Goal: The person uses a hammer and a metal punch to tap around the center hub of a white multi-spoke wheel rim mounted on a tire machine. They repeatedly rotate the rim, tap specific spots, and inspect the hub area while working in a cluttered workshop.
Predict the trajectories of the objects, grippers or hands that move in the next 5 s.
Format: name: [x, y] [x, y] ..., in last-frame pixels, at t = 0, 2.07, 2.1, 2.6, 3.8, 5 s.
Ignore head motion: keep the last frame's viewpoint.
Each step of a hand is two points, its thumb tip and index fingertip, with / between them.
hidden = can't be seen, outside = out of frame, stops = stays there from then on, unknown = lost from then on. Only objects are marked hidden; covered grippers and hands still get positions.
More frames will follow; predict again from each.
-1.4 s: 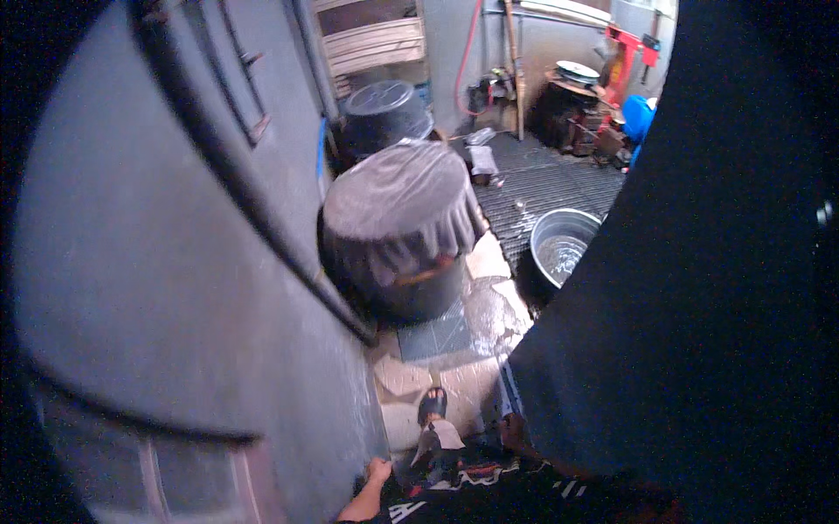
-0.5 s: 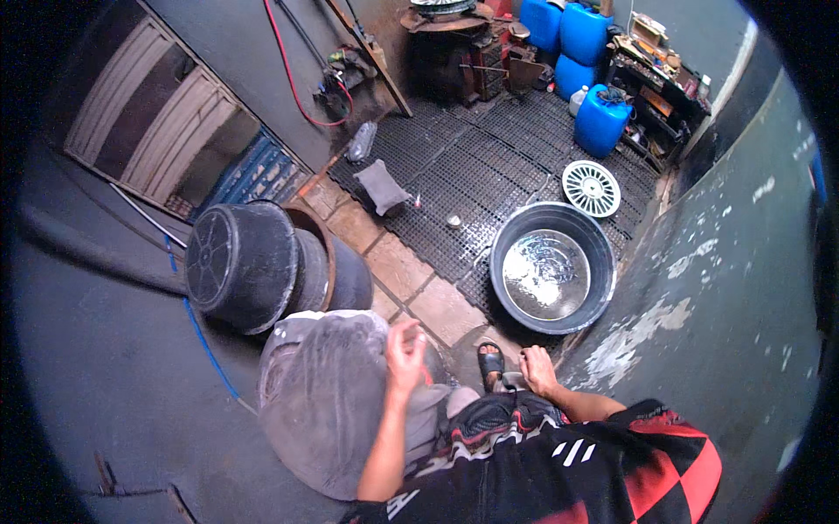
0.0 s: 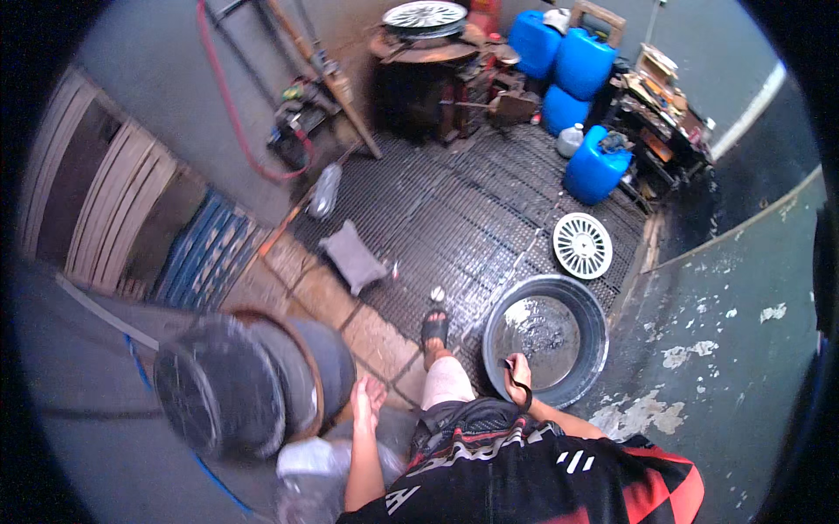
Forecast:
dark door with round knob: [743, 170] [743, 170] [743, 170] [743, 170] [793, 185] [819, 235]
left hand: [365, 374]/[365, 373] [588, 149]/[588, 151] [595, 155]/[596, 157] [739, 217]/[746, 217] [733, 239]/[734, 243] unknown
right hand: [508, 361]/[510, 356] [633, 248]/[634, 254] [630, 252]/[631, 258] [618, 261]/[619, 268] [787, 176]/[798, 175] [794, 198]/[801, 177]

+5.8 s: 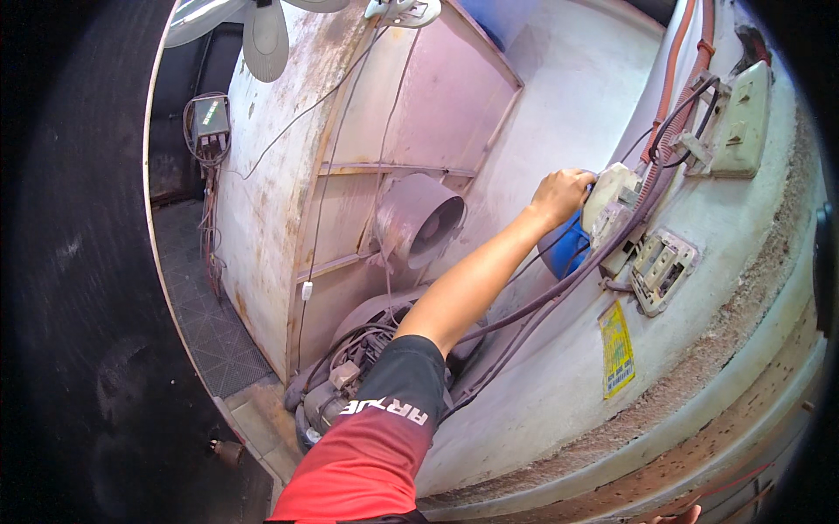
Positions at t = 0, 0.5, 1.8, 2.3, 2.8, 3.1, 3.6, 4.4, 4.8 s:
dark door with round knob: [105, 314] [105, 314] [204, 437] outside hidden hidden hidden hidden hidden
left hand: [584, 188]/[592, 181] [575, 187]/[587, 182] [228, 418]/[223, 384] [440, 494]/[444, 480] [606, 486]/[604, 484] [617, 497]/[617, 497] outside outside outside
right hand: [605, 494]/[668, 474] [595, 497]/[659, 477] outside/[624, 511] outside outside outside unknown

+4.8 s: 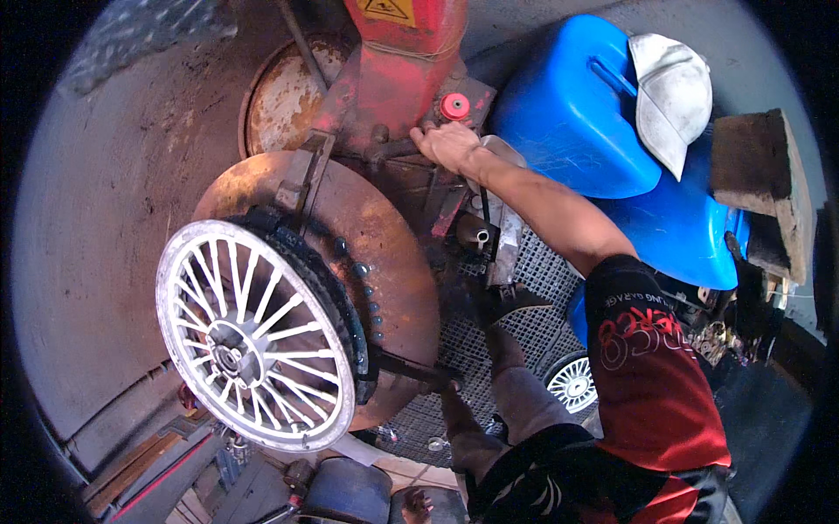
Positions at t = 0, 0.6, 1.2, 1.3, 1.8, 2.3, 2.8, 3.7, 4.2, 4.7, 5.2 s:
ball-peen hammer: [406, 147] [544, 269] [498, 355] [497, 352] [448, 375] [419, 443] [428, 456] [428, 466] [425, 467] [419, 464] [417, 464]
rusty metal punch rod: hidden hidden [399, 214] [399, 214] [399, 214] [399, 214] [406, 219] [419, 227] [409, 205] stops
left hand: [421, 494]/[418, 485] [466, 430]/[462, 421] [495, 366]/[497, 359] [494, 362]/[495, 354] [457, 384]/[454, 381] [427, 440]/[425, 440] [434, 454]/[431, 453] [436, 465]/[431, 462] [431, 466]/[426, 465] [426, 460]/[422, 460] [421, 462]/[416, 460]
right hand: [435, 143]/[430, 137] [552, 308]/[564, 284] [524, 381]/[526, 354] [518, 384]/[521, 360] [446, 244]/[449, 227] [410, 228]/[410, 221] [410, 226]/[417, 216] [426, 229]/[425, 223] [426, 230]/[425, 207] [440, 223]/[452, 207] [432, 220]/[449, 209]

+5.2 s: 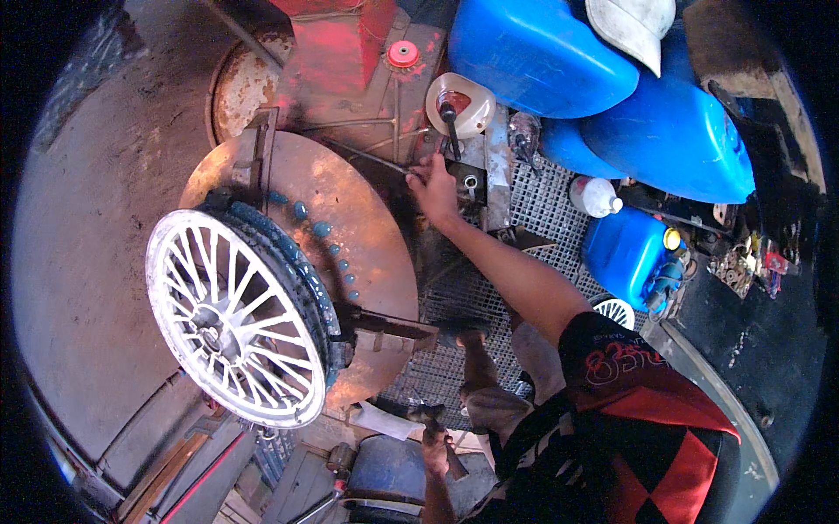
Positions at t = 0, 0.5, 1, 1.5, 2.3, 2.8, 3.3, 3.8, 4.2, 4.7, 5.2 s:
ball-peen hammer: [437, 434] [447, 437] [448, 442] [446, 438] [440, 432] [374, 496] outside outside [297, 495] [270, 456] [292, 382]
rusty metal punch rod: [374, 159] [362, 117] [356, 125] [388, 139] hidden outside outside outside outside outside outside
left hand: [443, 431]/[438, 429] [455, 436]/[450, 435] [454, 438]/[449, 436] [452, 435]/[449, 434] [443, 426]/[435, 423] [376, 491]/[375, 485] outside outside [297, 492]/[295, 485] [289, 475]/[283, 473] outside/[177, 523]
right hand: [409, 176]/[424, 162] [399, 117]/[412, 95] [419, 136]/[407, 123] [425, 129]/[426, 103] [257, 428]/[46, 297] outside outside outside [343, 523]/[349, 498] [345, 476]/[352, 449] [371, 438]/[375, 414]

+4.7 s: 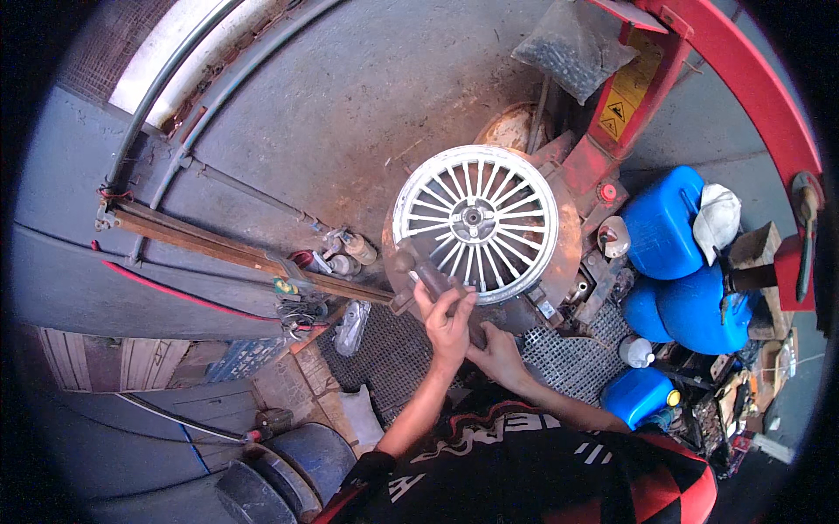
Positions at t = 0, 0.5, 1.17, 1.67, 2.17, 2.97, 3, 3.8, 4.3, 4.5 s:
ball-peen hammer: [439, 288] [498, 263] [570, 278] [557, 264] [536, 215] [527, 222] [521, 224] [509, 225] [503, 235] [519, 219]
rusty metal punch rod: [443, 291] [327, 245] [464, 202] [501, 207] [498, 211] [490, 225] [491, 225] [494, 221] [491, 225] [498, 222]
left hand: [471, 297]/[464, 295] [343, 238]/[332, 232] [467, 187]/[474, 202] [513, 202]/[514, 207] [507, 213]/[511, 212] [502, 223]/[501, 223] [502, 223]/[502, 222] stops
right hand: [464, 348]/[479, 336] [515, 327]/[523, 317] [537, 290]/[552, 284] [524, 280]/[541, 272] [524, 244]/[543, 232] [507, 252]/[527, 244] [504, 254]/[523, 244] [493, 250]/[509, 230] [495, 264]/[511, 251] [490, 248]/[506, 232]

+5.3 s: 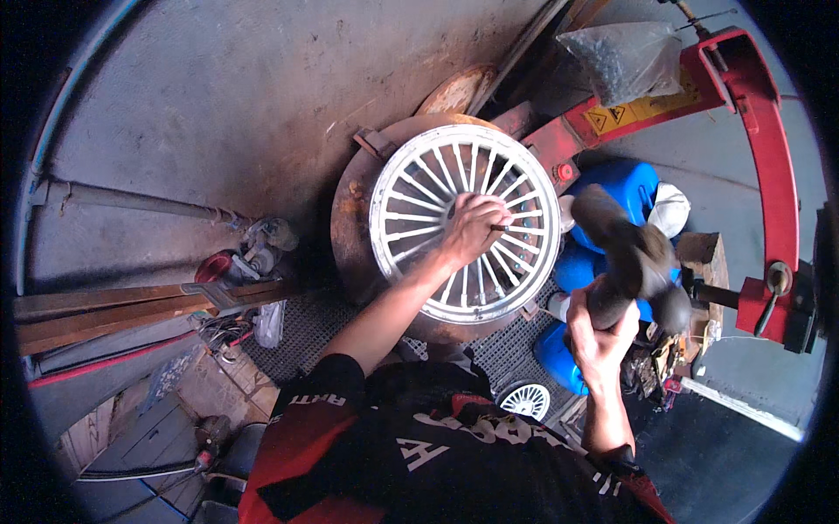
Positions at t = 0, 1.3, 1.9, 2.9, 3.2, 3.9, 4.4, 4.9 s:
ball-peen hammer: [620, 279] [547, 270] [663, 320] [567, 254] [614, 299] [589, 348] [600, 345] [591, 346]
rusty metal punch rod: [496, 227] [492, 238] [499, 234] [496, 226] [478, 222] [443, 207] [453, 223] [464, 211]
left hand: [504, 223]/[507, 220] [506, 235]/[508, 230] [505, 231]/[509, 227] [502, 227]/[505, 222] [494, 228]/[490, 223] [447, 207]/[452, 199] [457, 226]/[463, 212] [477, 215]/[476, 206]
right hand: [567, 298]/[575, 297] [540, 300]/[552, 276] [578, 309]/[590, 295] [549, 296]/[560, 275] [579, 311]/[589, 306] [570, 351]/[576, 352] [577, 351]/[583, 351] [565, 352]/[572, 353]

